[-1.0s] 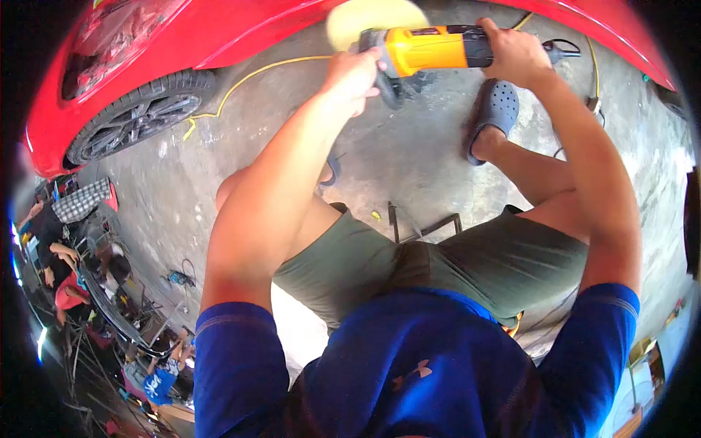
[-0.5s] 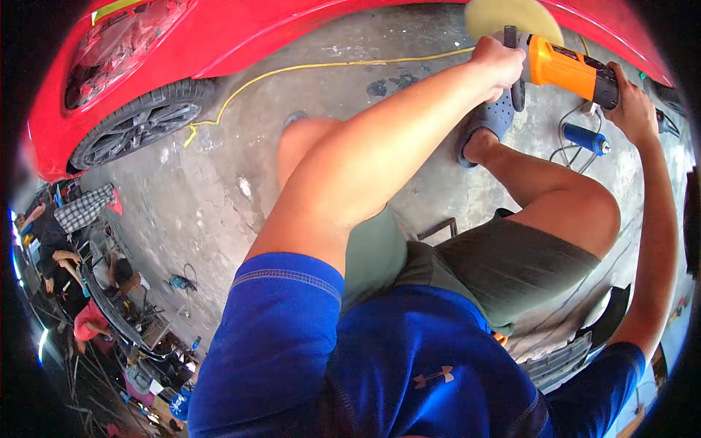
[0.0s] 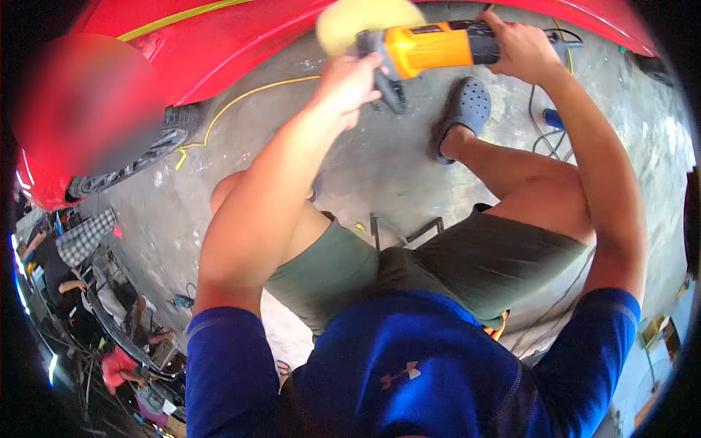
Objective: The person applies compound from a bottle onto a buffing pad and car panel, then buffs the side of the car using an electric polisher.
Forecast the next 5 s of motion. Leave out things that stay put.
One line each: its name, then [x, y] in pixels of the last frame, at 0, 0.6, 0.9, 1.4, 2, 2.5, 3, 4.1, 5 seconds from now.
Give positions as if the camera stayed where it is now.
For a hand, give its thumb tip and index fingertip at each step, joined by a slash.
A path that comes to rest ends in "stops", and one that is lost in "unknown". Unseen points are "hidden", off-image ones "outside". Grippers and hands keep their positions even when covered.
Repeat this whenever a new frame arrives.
yellow electric polisher with buffing pad: [422, 48] [517, 54] [444, 50] [482, 52] [434, 50] [256, 109] [222, 129] [231, 126] [234, 117]
left hand: [380, 56]/[385, 64] [477, 44]/[479, 53] [405, 52]/[406, 60] [450, 45]/[452, 56] [393, 45]/[395, 61] [222, 115]/[231, 116] [193, 140]/[202, 144] [206, 136]/[214, 140] [207, 133]/[216, 140]
right hand: [501, 60]/[483, 15] [579, 87]/[572, 45] [512, 66]/[504, 33] [549, 80]/[543, 42] [509, 65]/[496, 26] [314, 99]/[302, 66] [271, 118]/[261, 88] [274, 115]/[264, 87] [286, 101]/[271, 72]

